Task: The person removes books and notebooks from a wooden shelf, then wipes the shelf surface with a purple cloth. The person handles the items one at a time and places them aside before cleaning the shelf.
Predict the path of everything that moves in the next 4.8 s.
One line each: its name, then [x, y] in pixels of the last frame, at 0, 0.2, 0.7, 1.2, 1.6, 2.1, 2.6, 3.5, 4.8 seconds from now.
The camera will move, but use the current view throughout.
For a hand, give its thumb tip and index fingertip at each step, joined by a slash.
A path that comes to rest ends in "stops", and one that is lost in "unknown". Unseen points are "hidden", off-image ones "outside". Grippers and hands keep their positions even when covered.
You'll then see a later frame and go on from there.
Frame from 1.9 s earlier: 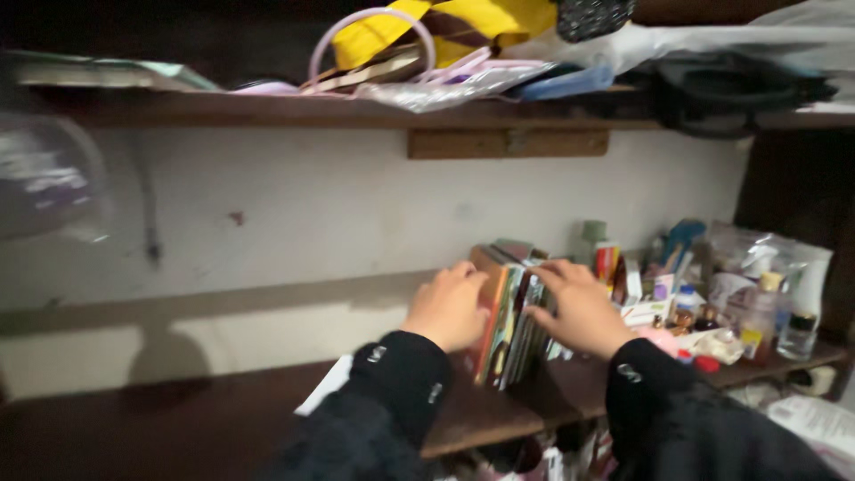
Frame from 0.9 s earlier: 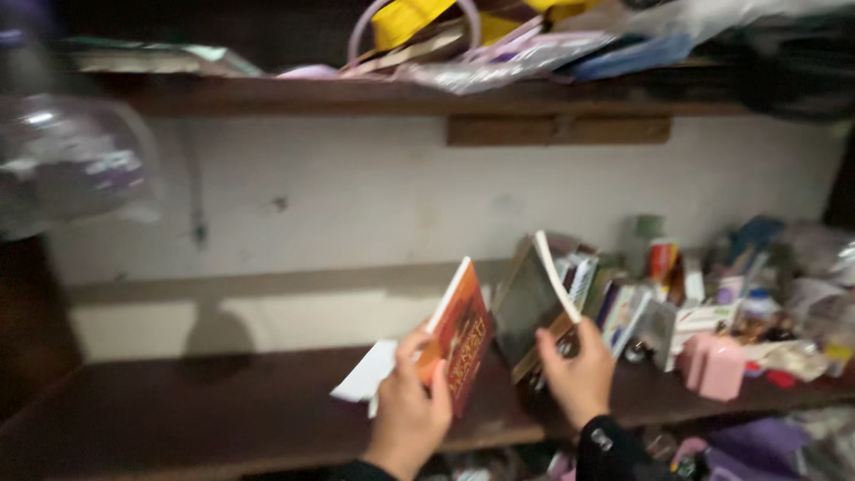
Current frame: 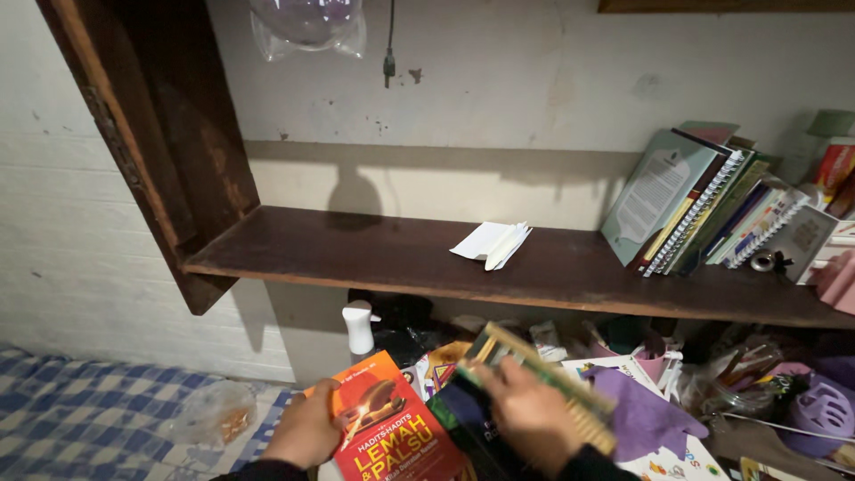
light blue book: [657, 194] [657, 194] [657, 194] [680, 127] [654, 155] [678, 177] outside hidden hidden
brown book with yellow panel: [684, 211] [684, 211] [684, 211] [684, 211] [658, 199] [745, 274] outside hidden hidden
blue spiral notebook: [695, 214] [695, 214] [695, 214] [695, 214] [695, 214] [695, 214] [695, 214] [695, 214] [639, 153]
left hand: [348, 418]/[333, 385] [357, 415]/[345, 370] [657, 104]/[635, 53] [698, 181]/[708, 132] [652, 185]/[644, 149] [663, 182]/[655, 158] [845, 452]/[854, 420] [696, 292]/[722, 264] [643, 193]/[648, 142]
right hand: [495, 403]/[475, 360] [464, 419]/[463, 378] [685, 199]/[686, 167] [702, 193]/[722, 129] [682, 184]/[730, 153] outside outside [780, 387]/[785, 376] [693, 164]/[696, 130]

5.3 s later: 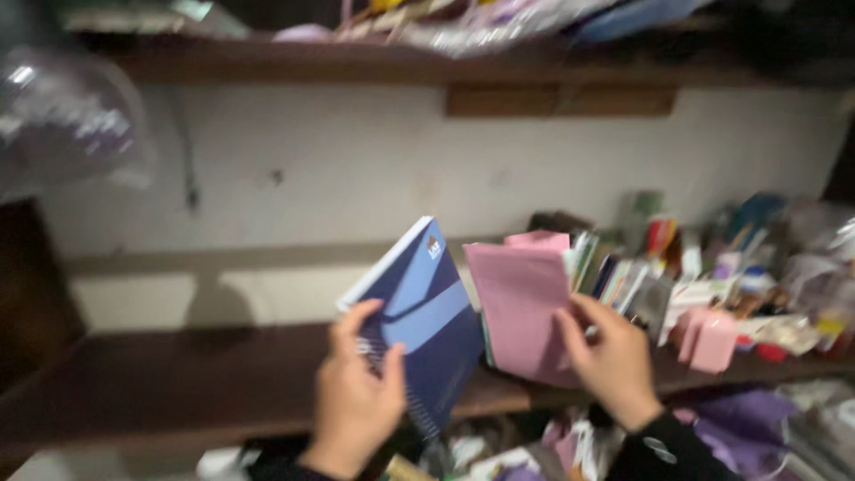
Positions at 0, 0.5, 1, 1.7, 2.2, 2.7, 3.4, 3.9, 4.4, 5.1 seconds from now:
blue spiral notebook: [421, 327] outside outside hidden hidden hidden hidden hidden hidden hidden
pink notebook: [524, 310] outside outside hidden hidden hidden outside stops
purple patterned sticker sheet: hidden [539, 300] [539, 300] [555, 276] [540, 261] [417, 330] [409, 379] outside outside hidden
black spiral notebook: [550, 223] [550, 223] [550, 223] [550, 223] [564, 259] [493, 305] [658, 424] outside outside outside
folded white papers: [383, 341] [383, 341] [383, 341] [383, 341] [383, 341] [395, 330] [413, 313] [766, 392] outside hidden
left hand: [394, 350]/[365, 304] outside outside [550, 310]/[551, 246] [543, 283]/[545, 275] [396, 296]/[390, 302] [381, 337]/[385, 325] [688, 445]/[710, 437] outside [561, 430]/[583, 406]
right hand: [561, 320]/[571, 298] outside outside [593, 286]/[604, 221] [569, 267]/[594, 230] [521, 321]/[532, 308] [717, 464]/[715, 454] outside outside outside/[771, 451]

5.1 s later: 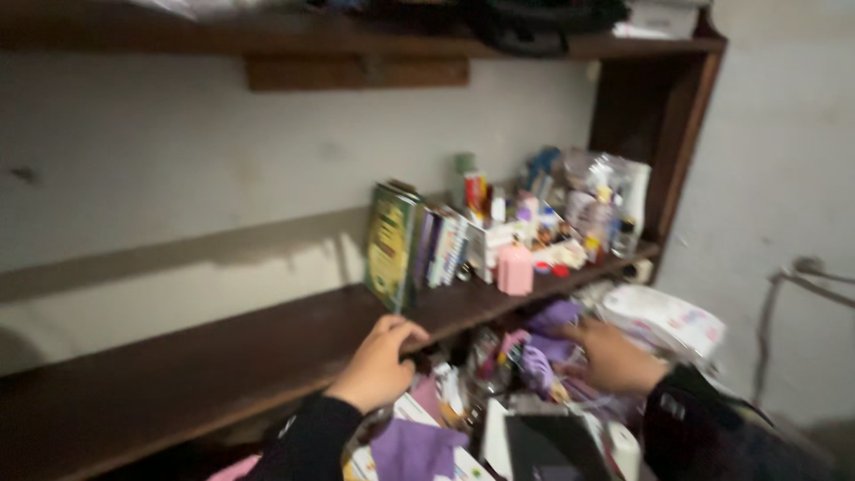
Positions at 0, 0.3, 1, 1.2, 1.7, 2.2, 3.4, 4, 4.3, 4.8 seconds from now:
green Aisar book: [390, 246] [390, 246] [394, 225] [381, 228] [336, 263] outside hidden hidden hidden hidden
purple and yellow Aisar book: hidden hidden hidden [397, 215] [395, 244] [329, 405] hidden hidden hidden hidden
dark green hardcover Quran: hidden hidden hidden hidden [366, 209] [366, 209] [366, 209] [381, 194] [358, 208] [322, 221]
yellow and brown checked booklet: hidden hidden hidden hidden hidden hidden hidden [403, 173] [401, 201] [366, 227]
left hand: [404, 363]/[419, 339] [387, 275]/[389, 241] [411, 228]/[402, 186] [400, 225]/[380, 193] [314, 268]/[292, 228] outside [330, 252]/[335, 206] [416, 223]/[395, 179] [389, 240]/[353, 199] [341, 271]/[299, 232]
right hand: [560, 372]/[551, 332] [458, 260]/[460, 212] [416, 240]/[407, 181] [405, 240]/[406, 193] [414, 252]/[421, 231] [361, 344]/[358, 316] [458, 247]/[458, 210] [425, 232]/[436, 183] [404, 219]/[421, 183] [375, 262]/[387, 242]

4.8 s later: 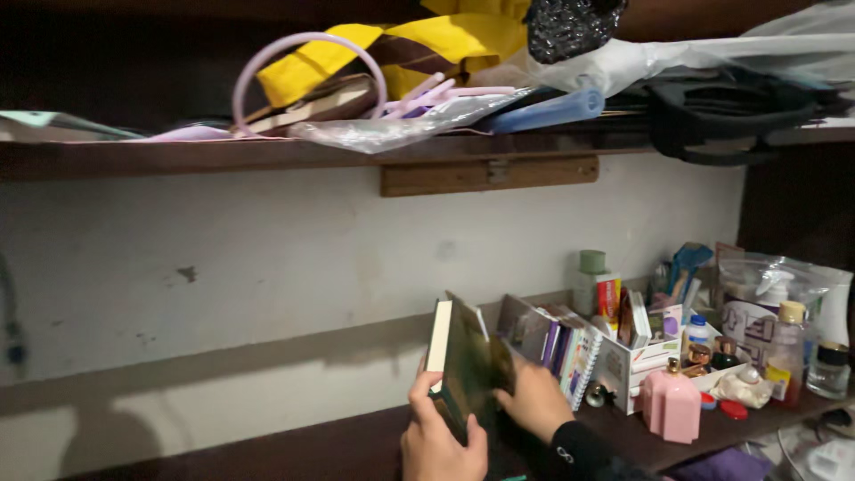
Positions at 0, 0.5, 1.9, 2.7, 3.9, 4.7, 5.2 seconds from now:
dark green hardcover Quran: [461, 367] [419, 432] outside hidden hidden outside outside
yellow and brown checked booklet: [492, 354] [505, 366] outside stops
gray book with yellow title: hidden hidden [539, 366] [538, 353] outside outside hidden
dark purple book: [524, 327] [524, 327] [524, 327] [549, 359] [525, 433] outside hidden
left hand: [470, 418]/[430, 369] [425, 463]/[363, 415] outside [551, 378]/[537, 331] outside/[294, 466] outside outside
right hand: [497, 392]/[510, 369] [524, 412]/[532, 400] outside [597, 379]/[593, 326] [566, 438]/[577, 417] outside outside/[504, 454]

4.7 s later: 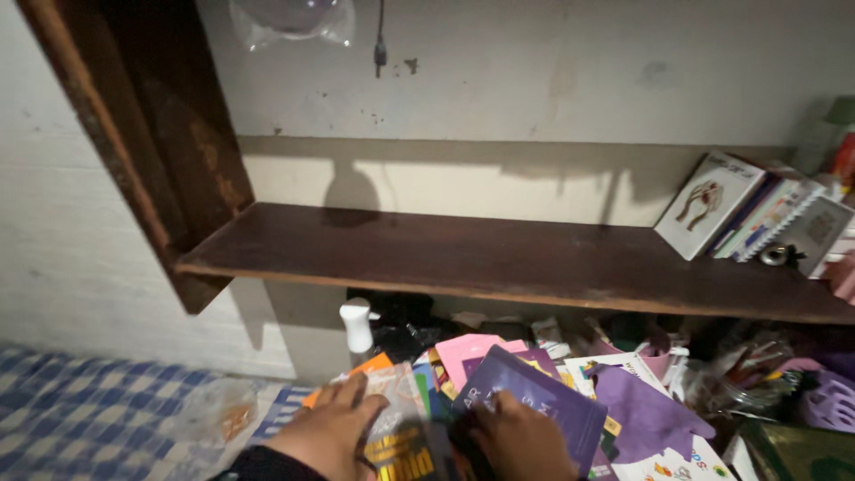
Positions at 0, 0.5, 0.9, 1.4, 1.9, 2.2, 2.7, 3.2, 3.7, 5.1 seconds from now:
white booklet with portrait: [705, 204] [705, 204] [705, 204] [686, 184] [691, 178] [817, 330] [811, 457] [832, 445] hidden hidden
small gold and black book: [739, 214] [739, 214] [739, 214] [710, 201] [801, 252] outside outside outside hidden hidden
bunch of small books: [761, 218] [761, 218] [761, 218] [761, 218] [761, 218] [761, 218] [761, 218] [761, 218] [768, 191] [717, 180]
left hand: [364, 476]/[384, 396] [554, 259]/[580, 213] [723, 225]/[746, 169] [684, 212]/[675, 179] [693, 211]/[684, 208] [778, 347]/[763, 296] outside/[783, 434] [817, 270]/[811, 237] [765, 205]/[777, 147] [733, 187]/[726, 172]
right hand: [473, 431]/[473, 407] [665, 272]/[663, 240] [775, 225]/[800, 169] [725, 199]/[765, 169] [830, 253]/outside outside outside outside [812, 215]/[837, 167] [725, 215]/[743, 179]

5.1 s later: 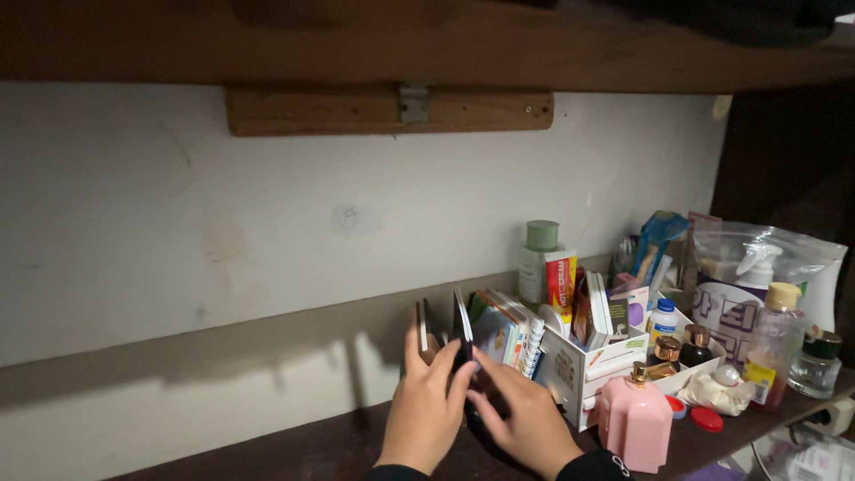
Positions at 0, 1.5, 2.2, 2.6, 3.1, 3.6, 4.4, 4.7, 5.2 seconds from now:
bunch of small books: [461, 341] [470, 341] [466, 352] [469, 354] [463, 349] [462, 343] [461, 351] [444, 339] [391, 392]
left hand: [466, 369]/[457, 342] [484, 363]/[481, 318] [464, 359]/[450, 325] [471, 363]/[468, 334] [477, 383]/[460, 333] [468, 373]/[459, 348] [450, 374]/[443, 310] [463, 380]/[443, 334] outside/[339, 449]
right hand: [474, 400]/[478, 349] [479, 388]/[488, 336] [492, 376]/[501, 343] [500, 367]/[507, 321] [483, 399]/[477, 343] [481, 382]/[486, 331] [505, 364]/[523, 325] [471, 402]/[478, 335] outside/[466, 422]

